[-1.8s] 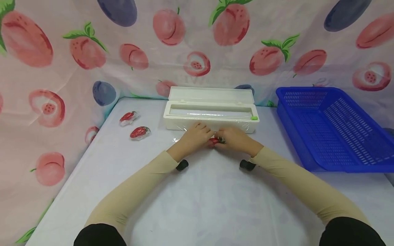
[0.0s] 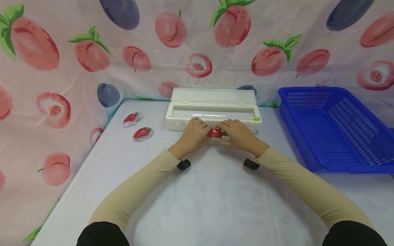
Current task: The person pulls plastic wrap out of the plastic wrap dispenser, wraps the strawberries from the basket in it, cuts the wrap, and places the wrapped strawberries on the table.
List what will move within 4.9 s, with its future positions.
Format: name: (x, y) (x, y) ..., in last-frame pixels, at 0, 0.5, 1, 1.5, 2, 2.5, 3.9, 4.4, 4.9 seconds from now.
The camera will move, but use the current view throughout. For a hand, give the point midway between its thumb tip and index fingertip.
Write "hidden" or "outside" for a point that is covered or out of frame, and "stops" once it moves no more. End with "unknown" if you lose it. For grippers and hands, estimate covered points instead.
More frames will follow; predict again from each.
clear plastic wrap sheet: (215, 129) (214, 126) (213, 125) (214, 126) (215, 129) (215, 130) (218, 132) (224, 132) (224, 132)
left hand: (212, 133) (211, 127) (210, 126) (212, 128) (211, 130) (211, 129) (210, 135) (227, 125) (249, 118)
right hand: (218, 134) (219, 128) (217, 127) (220, 129) (221, 132) (221, 132) (232, 131) (252, 118) (249, 119)

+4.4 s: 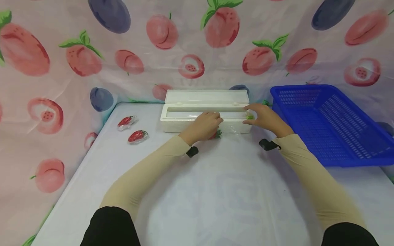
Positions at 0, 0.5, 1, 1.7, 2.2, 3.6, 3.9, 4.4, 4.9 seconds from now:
green slide cutter: (250, 118) (250, 118) (249, 117) (248, 117) (237, 117) (220, 118) (207, 118) (184, 117) (169, 116)
left hand: (221, 124) (242, 117) (248, 119) (248, 115) (238, 118) (223, 118) (211, 118) (190, 118) (174, 117)

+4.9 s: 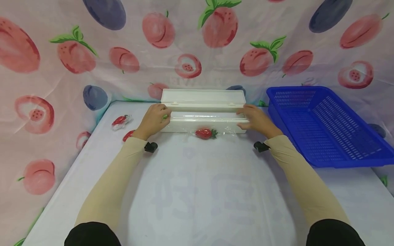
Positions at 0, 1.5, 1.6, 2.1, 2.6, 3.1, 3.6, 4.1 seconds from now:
red strawberry with green leaves: (206, 133) (209, 135) (209, 135) (210, 136) (210, 137) (208, 141) (210, 143) (210, 151)
clear plastic wrap sheet: (208, 131) (212, 133) (212, 132) (213, 133) (212, 133) (212, 137) (214, 138) (215, 144)
left hand: (170, 117) (205, 130) (205, 131) (206, 131) (207, 138) (207, 141) (209, 143) (209, 151)
right hand: (238, 120) (239, 119) (239, 119) (240, 117) (242, 117) (240, 118) (234, 123) (235, 129)

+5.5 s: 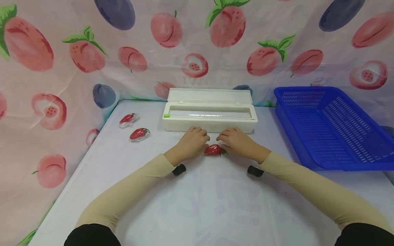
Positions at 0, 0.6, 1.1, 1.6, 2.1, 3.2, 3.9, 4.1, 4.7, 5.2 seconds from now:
left hand: (209, 143) (209, 140) (211, 151) stops

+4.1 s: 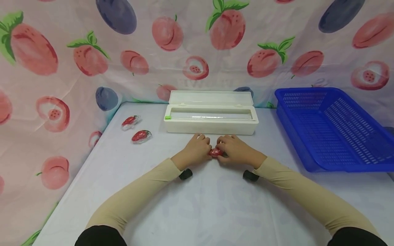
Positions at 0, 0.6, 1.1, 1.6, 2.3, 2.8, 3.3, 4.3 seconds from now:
clear plastic wrap sheet: (215, 152) (215, 151) (216, 151) (215, 151) (218, 152) (221, 152) (219, 152) (224, 155)
left hand: (211, 154) (211, 153) (211, 151) (212, 151) (213, 152) (218, 152) (216, 151) (220, 155)
right hand: (218, 153) (218, 152) (218, 152) (219, 152) (229, 153) (233, 153) (225, 153) (236, 153)

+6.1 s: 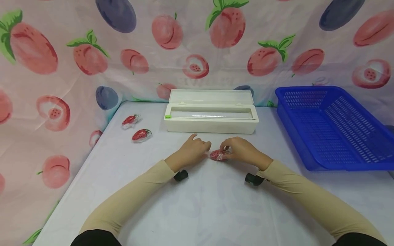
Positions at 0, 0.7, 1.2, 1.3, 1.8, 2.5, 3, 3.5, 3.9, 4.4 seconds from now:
clear plastic wrap sheet: (218, 155) (223, 156) (227, 157) (226, 158) (222, 158) (219, 158) (216, 158) stops
left hand: (209, 153) (225, 152) (226, 156) (226, 156) (221, 156) (219, 159) (215, 156) (214, 153) (216, 157) (215, 158)

